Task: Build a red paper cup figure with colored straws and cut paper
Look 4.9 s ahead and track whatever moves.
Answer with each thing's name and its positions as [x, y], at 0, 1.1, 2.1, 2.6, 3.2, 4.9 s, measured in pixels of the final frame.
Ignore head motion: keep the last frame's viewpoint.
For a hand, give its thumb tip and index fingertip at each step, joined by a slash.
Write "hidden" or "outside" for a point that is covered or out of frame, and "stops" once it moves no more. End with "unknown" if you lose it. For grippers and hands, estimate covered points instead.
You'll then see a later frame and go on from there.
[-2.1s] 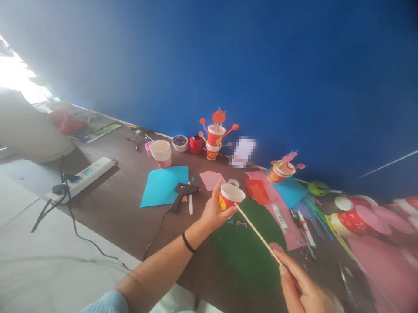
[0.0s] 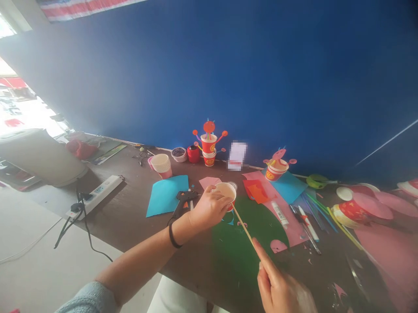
red paper cup: [226, 195] [233, 209] [235, 208] [239, 208] [239, 211] [234, 210]
wooden stick: [247, 233] [246, 232] [245, 232] [256, 237] [256, 241] [247, 238]
left hand: [228, 204]/[230, 209] [227, 199]/[232, 198] [229, 200]/[233, 203] [243, 228]/[237, 192] [241, 234]/[238, 193] [240, 230]/[231, 198]
right hand: [266, 268]/[256, 241] [262, 260]/[252, 235] [255, 260]/[248, 235] [266, 250]/[253, 235] [266, 257]/[254, 239] [257, 258]/[247, 236]

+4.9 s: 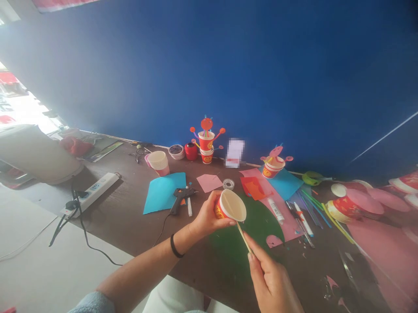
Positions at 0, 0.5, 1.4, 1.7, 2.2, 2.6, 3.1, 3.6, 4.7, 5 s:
red paper cup: [230, 207] [240, 212] [257, 238] [252, 237] [251, 235] [241, 217] [238, 214] [236, 214] [247, 219] [259, 234]
wooden stick: [242, 234] [253, 236] hidden hidden [262, 244] [252, 241] [248, 238] [244, 236] [264, 240] hidden
left hand: [236, 226]/[227, 195] [244, 230]/[237, 194] [266, 267]/[260, 227] [259, 264]/[250, 225] [252, 259]/[246, 220] [233, 216]/[238, 203] [228, 209]/[231, 205] [231, 211]/[231, 204] [244, 229]/[240, 201] [254, 237]/[254, 212]
right hand: [251, 253]/[243, 231] [255, 247]/[247, 245] [263, 255]/[260, 257] [262, 256]/[259, 259] [271, 258]/[263, 243] [267, 270]/[256, 249] [262, 264]/[249, 242] [250, 254]/[240, 247] [268, 248]/[259, 238] [267, 245]/[263, 248]

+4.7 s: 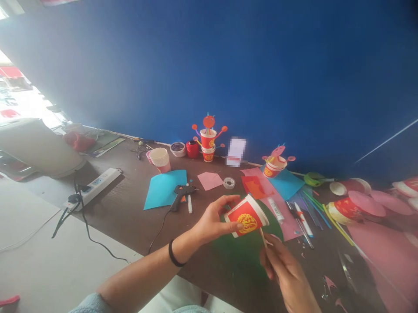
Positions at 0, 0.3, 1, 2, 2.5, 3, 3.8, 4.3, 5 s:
red paper cup: [247, 217] [259, 231] [257, 231] [258, 235] [256, 236] [256, 241] [258, 234] [252, 230] [247, 229]
wooden stick: [263, 238] hidden hidden hidden hidden hidden [263, 238] [256, 240] [254, 253]
left hand: [243, 226]/[240, 199] [253, 234]/[254, 210] [251, 227]/[255, 211] [256, 236]/[254, 207] [253, 235]/[255, 209] [252, 226]/[257, 211] [245, 222]/[248, 217] [249, 233]/[248, 211] [246, 227]/[246, 210]
right hand: [266, 246]/[258, 236] [266, 243]/[261, 246] [269, 240]/[264, 238] [269, 242]/[263, 235] [269, 244]/[265, 239] [272, 249]/[268, 239] [275, 257]/[267, 241] [267, 266]/[259, 249] [254, 264]/[251, 257]

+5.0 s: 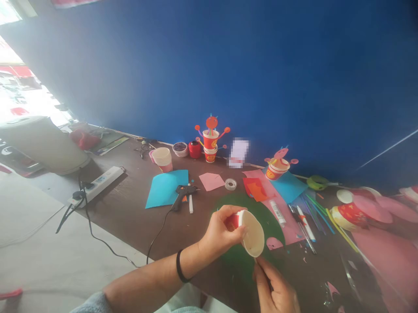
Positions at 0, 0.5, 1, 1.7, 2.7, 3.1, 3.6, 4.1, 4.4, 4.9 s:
red paper cup: [248, 231] [246, 231] [247, 228] [242, 222] [240, 214] [240, 232] [241, 230] [241, 231] [242, 231] [238, 224]
wooden stick: [255, 256] [252, 258] [254, 255] [250, 249] [252, 234] [237, 229] [231, 222] [230, 222] [229, 222] [242, 229]
left hand: [247, 228]/[248, 212] [244, 223]/[247, 209] [244, 219]/[248, 209] [239, 211]/[244, 206] [238, 234]/[220, 185] [240, 262]/[247, 225] [244, 261]/[245, 221] [247, 257]/[245, 224] [247, 259]/[246, 224] [245, 248]/[241, 216]
right hand: [255, 266]/[251, 259] [251, 263]/[253, 285] [256, 259]/[250, 267] [252, 253]/[243, 254] [259, 255]/[257, 254] [256, 254]/[253, 265] [256, 248]/[250, 258] [258, 243]/[257, 263] [257, 245]/[257, 265] [272, 253]/[266, 272]

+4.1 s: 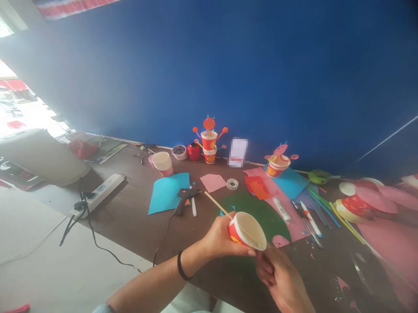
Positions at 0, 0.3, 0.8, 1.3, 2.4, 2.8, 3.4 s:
red paper cup: [247, 231] [247, 231] [243, 224] [251, 238] [254, 244] [251, 247] [240, 230]
wooden stick: [235, 223] [234, 223] [247, 229] [238, 225] [249, 238] [247, 242] [239, 230]
left hand: [255, 258]/[250, 224] [255, 260]/[251, 224] [251, 249]/[246, 216] [257, 275]/[254, 226] [263, 279]/[259, 222] [258, 288]/[256, 227] [245, 260]/[234, 204]
right hand: [264, 242]/[265, 263] [263, 245]/[265, 265] [280, 252]/[275, 271] [268, 251]/[269, 273] [268, 254]/[261, 249] [263, 251]/[270, 278] [262, 255]/[252, 250]

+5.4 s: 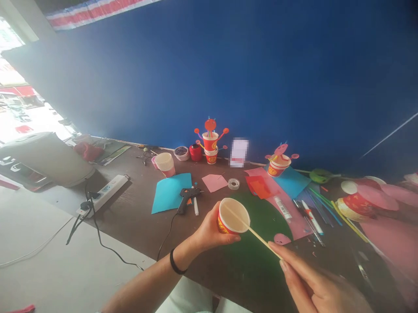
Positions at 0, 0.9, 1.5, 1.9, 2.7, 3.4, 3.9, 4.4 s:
red paper cup: [233, 217] [239, 227] [228, 206] [236, 213] [246, 229] [235, 213] [240, 211] [245, 217]
wooden stick: [256, 235] [248, 231] hidden hidden [303, 238] stops
left hand: [239, 242]/[233, 205] [242, 244]/[239, 213] [233, 220]/[231, 197] [240, 233]/[234, 199] [251, 249]/[248, 213] [240, 223]/[237, 205] [245, 227]/[239, 204] [248, 236]/[242, 205]
right hand: [286, 268]/[269, 245] [279, 252]/[265, 243] unknown

